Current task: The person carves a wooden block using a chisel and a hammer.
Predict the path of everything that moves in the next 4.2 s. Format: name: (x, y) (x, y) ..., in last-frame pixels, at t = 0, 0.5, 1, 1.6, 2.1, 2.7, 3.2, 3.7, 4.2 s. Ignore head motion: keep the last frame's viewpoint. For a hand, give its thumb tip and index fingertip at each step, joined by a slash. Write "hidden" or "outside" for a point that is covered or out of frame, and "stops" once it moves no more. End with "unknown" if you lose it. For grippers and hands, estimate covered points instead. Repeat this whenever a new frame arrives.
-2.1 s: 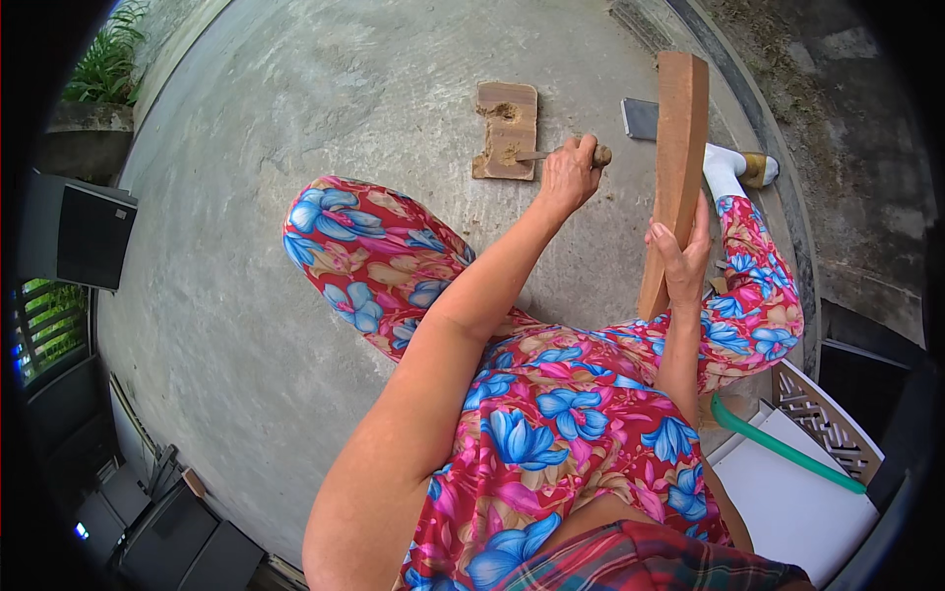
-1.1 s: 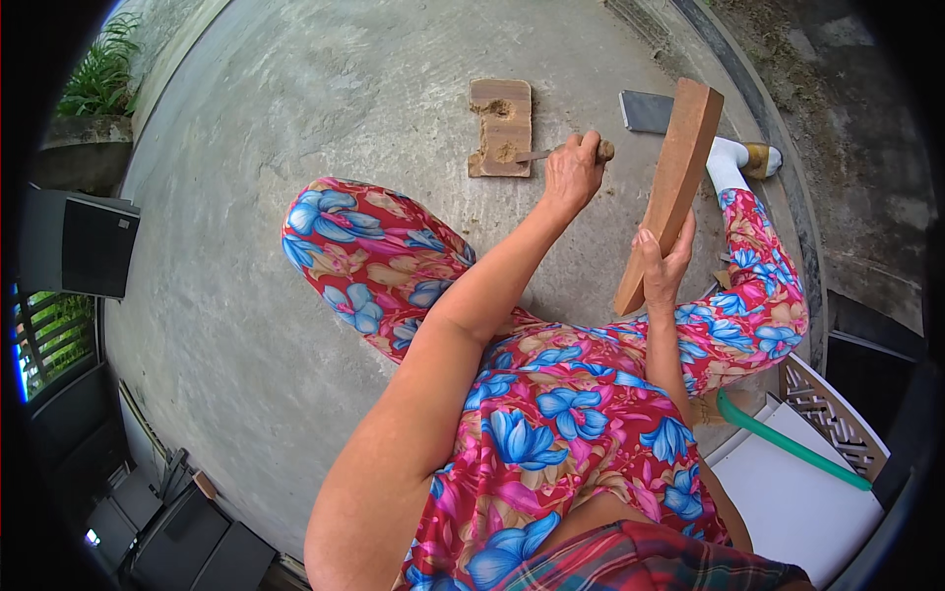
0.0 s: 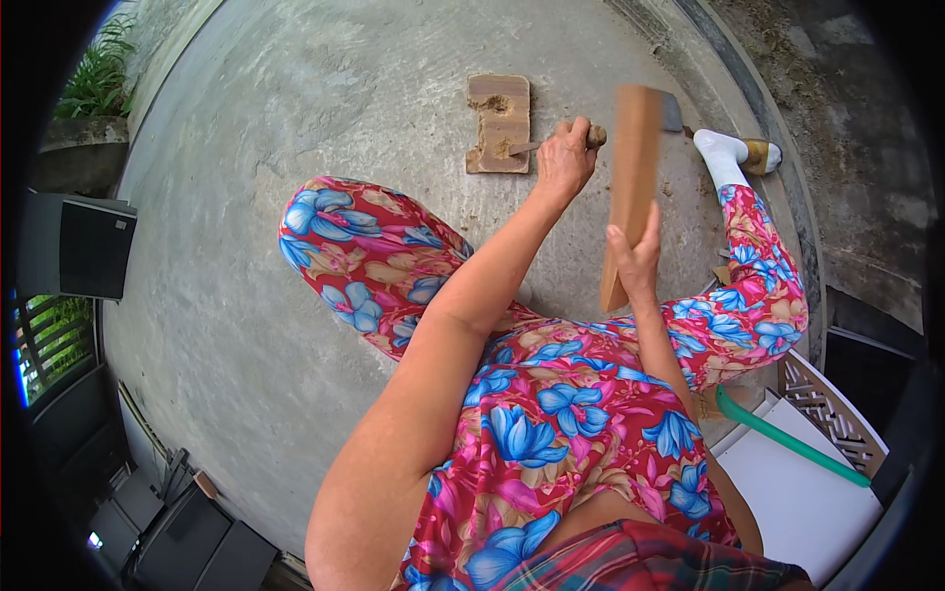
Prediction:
wooden-handled chisel: (563, 142) (562, 147) (550, 147) (544, 149) (474, 95) (448, 137) (450, 134) stops
long wooden beam mallet: (633, 195) (637, 197) (615, 205) (613, 207) (646, 193) (619, 170) (585, 136) (552, 124) (496, 107)
left hand: (591, 148)/(582, 131) (594, 153)/(586, 141) (587, 153)/(585, 140) (584, 152)/(583, 149) (495, 89)/(471, 83) (439, 118)/(430, 125) (445, 116)/(433, 122) (448, 114)/(437, 120) (458, 115)/(434, 117)
right hand: (613, 229)/(643, 197) (617, 230)/(644, 199) (611, 230)/(644, 201) (603, 231)/(632, 203) (631, 218)/(644, 197) (606, 203)/(615, 172) (577, 183)/(592, 135) (550, 178)/(566, 115) (510, 153)/(512, 78)

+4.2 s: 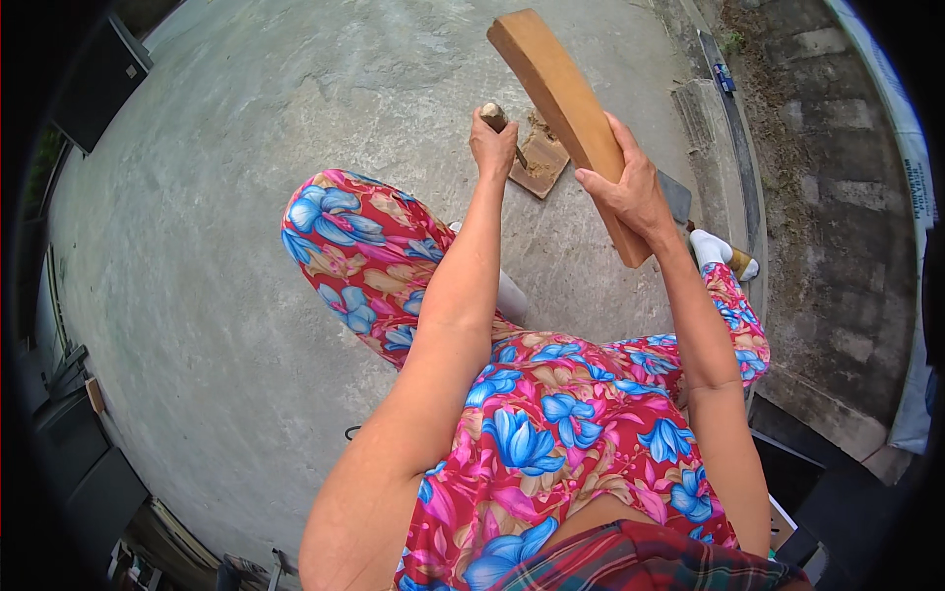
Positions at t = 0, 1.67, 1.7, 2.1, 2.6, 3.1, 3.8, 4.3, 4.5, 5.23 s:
wooden-handled chisel: (502, 129) (520, 153) (519, 149) (513, 141) (529, 155) (523, 116) (532, 116) (528, 137) (529, 126) (540, 117)
long wooden beam mallet: (582, 130) (538, 133) (538, 127) (535, 118) (548, 139) (618, 159) (629, 165) (594, 128) (600, 130) (625, 150)
left hand: (512, 120)/(489, 112) (523, 116)/(505, 104) (526, 118)/(505, 104) (517, 114)/(502, 104) (530, 117)/(511, 102) (534, 110)/(518, 97) (548, 108)/(532, 91) (544, 104)/(533, 91) (546, 103)/(533, 90) (556, 105)/(542, 91)
right hand: (580, 173)/(603, 112) (552, 170)/(552, 107) (552, 167)/(554, 100) (544, 159)/(549, 93) (556, 169)/(565, 116) (607, 192)/(639, 149) (614, 186)/(644, 146) (590, 155)/(609, 101) (586, 148)/(608, 102) (610, 168)/(638, 121)

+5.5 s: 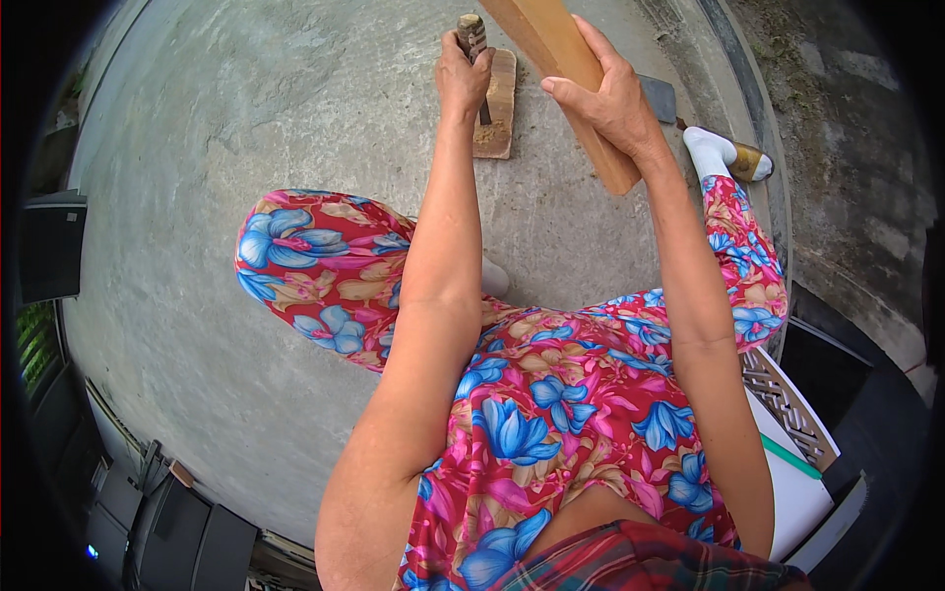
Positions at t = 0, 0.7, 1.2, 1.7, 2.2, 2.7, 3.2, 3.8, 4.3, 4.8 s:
wooden-handled chisel: (477, 59) (484, 68) (492, 75) (496, 72) (441, 62) (521, 117) (588, 105) (511, 63) (552, 92) (608, 96)
long wooden beam mallet: (569, 71) (568, 87) (561, 91) (570, 105) (526, 165) (554, 169) (589, 163) (611, 200) (605, 232) (631, 222)
carved wooden block: (496, 106) (496, 106) (496, 106) (496, 106) (496, 106) (562, 196) (598, 207) (684, 184) stops
left hand: (491, 49)/(464, 35) (500, 53)/(481, 41) (510, 55)/(492, 39) (511, 63)/(494, 48) (458, 60)/(443, 47) (532, 112)/(520, 101) (604, 102)/(594, 84) (519, 76)/(506, 62) (556, 102)/(544, 87) (617, 102)/(611, 86)
right hand: (540, 92)/(565, 24) (551, 110)/(578, 47) (543, 120)/(577, 61) (554, 137)/(593, 80) (511, 181)/(547, 151) (538, 183)/(565, 167) (574, 161)/(595, 159) (601, 194)/(621, 189) (594, 226)/(609, 222) (622, 217)/(641, 217)

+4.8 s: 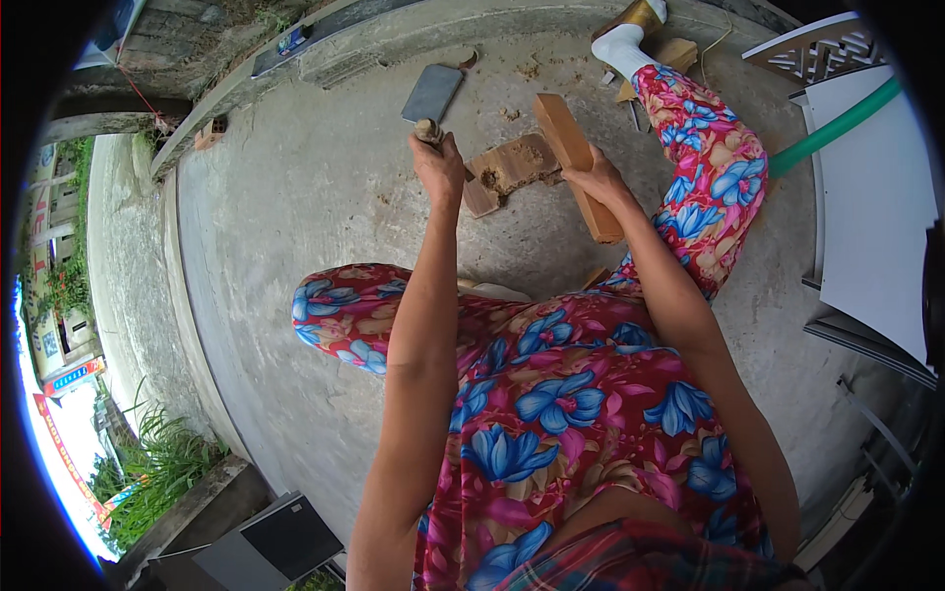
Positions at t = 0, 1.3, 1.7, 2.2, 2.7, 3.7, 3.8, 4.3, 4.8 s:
wooden-handled chisel: (436, 142) (471, 172) (476, 164) (471, 173) (475, 155) (484, 118) (486, 114) (506, 112) (519, 106)
long wooden beam mallet: (577, 165) (600, 139) (601, 146) (496, 169) (500, 163) (605, 105) (591, 101) (541, 85) (547, 76)
left hand: (445, 135)/(427, 134) (453, 158)/(449, 167) (462, 154)/(455, 161) (486, 156)/(474, 156) (492, 150)/(484, 147) (484, 107)/(467, 104) (488, 105)/(476, 104) (509, 91)/(497, 90) (523, 86)/(510, 81)
right hand: (563, 176)/(583, 148) (592, 146)/(596, 130) (594, 155)/(600, 136) (531, 217)/(522, 139) (539, 192)/(504, 136) (603, 139)/(622, 88) (590, 134)/(607, 79) (549, 116)/(549, 55) (548, 108)/(551, 50)

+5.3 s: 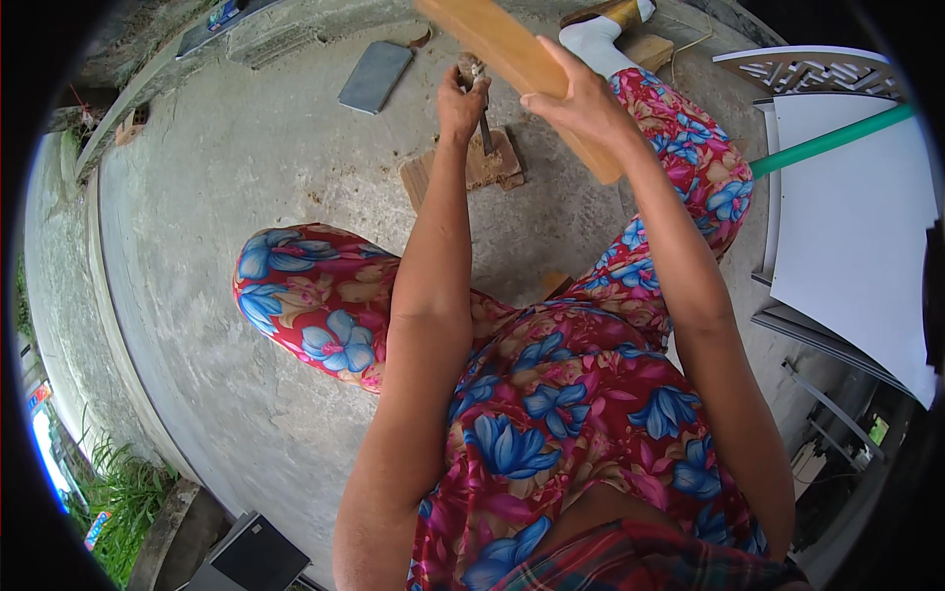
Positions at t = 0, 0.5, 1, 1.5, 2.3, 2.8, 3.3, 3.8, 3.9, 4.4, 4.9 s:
wooden-handled chisel: (480, 98) (494, 95) (507, 86) stops
long wooden beam mallet: (532, 71) (574, 99) (595, 119) (585, 118) (594, 118) (571, 110) (565, 106) (574, 106) (573, 106) (569, 107) (582, 112)
left hand: (486, 81)/(471, 71) (512, 79)/(489, 73) (522, 87)/(504, 72) (521, 87)/(505, 79) (535, 88)/(516, 79) (532, 87)/(515, 76) (528, 87)/(509, 72) (522, 77)/(500, 61) (523, 82)/(501, 67) (518, 84)/(501, 69) (527, 81)/(510, 72)
right hand: (525, 110)/(540, 46) (560, 132)/(586, 74) (584, 148)/(611, 98) (575, 150)/(605, 98) (582, 145)/(611, 93) (566, 135)/(600, 81) (563, 140)/(586, 80) (564, 143)/(597, 83) unknown

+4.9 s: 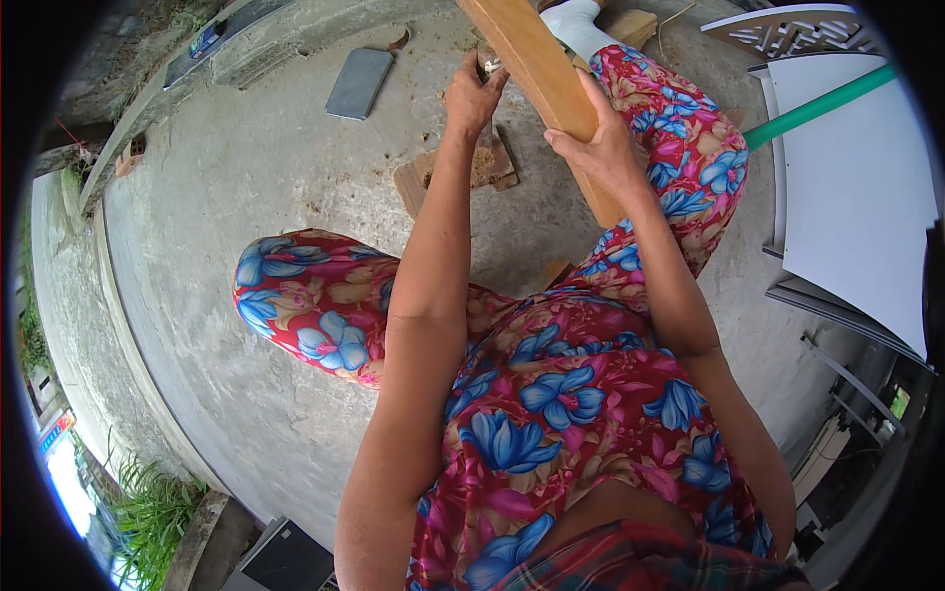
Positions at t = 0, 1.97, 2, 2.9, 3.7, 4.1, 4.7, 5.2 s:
wooden-handled chisel: (487, 80) (499, 98) (496, 104) (472, 91) (454, 100) (472, 90) (485, 92) (497, 94)
long wooden beam mallet: (558, 98) (558, 99) (554, 113) (561, 222) (527, 172) (548, 156) (555, 154) (563, 140)
left hand: (503, 71)/(486, 64) (517, 87)/(496, 68) (517, 87)/(496, 68) (489, 79)/(470, 64) (466, 92)/(445, 84) (495, 90)/(460, 72) (505, 97)/(477, 69) (514, 105)/(495, 76)
right hand: (548, 134)/(577, 72) (548, 139)/(579, 76) (548, 140)/(578, 78) (559, 199)/(545, 220) (522, 150)/(502, 171) (546, 146)/(537, 154) (551, 151)/(548, 139) (558, 162)/(572, 115)

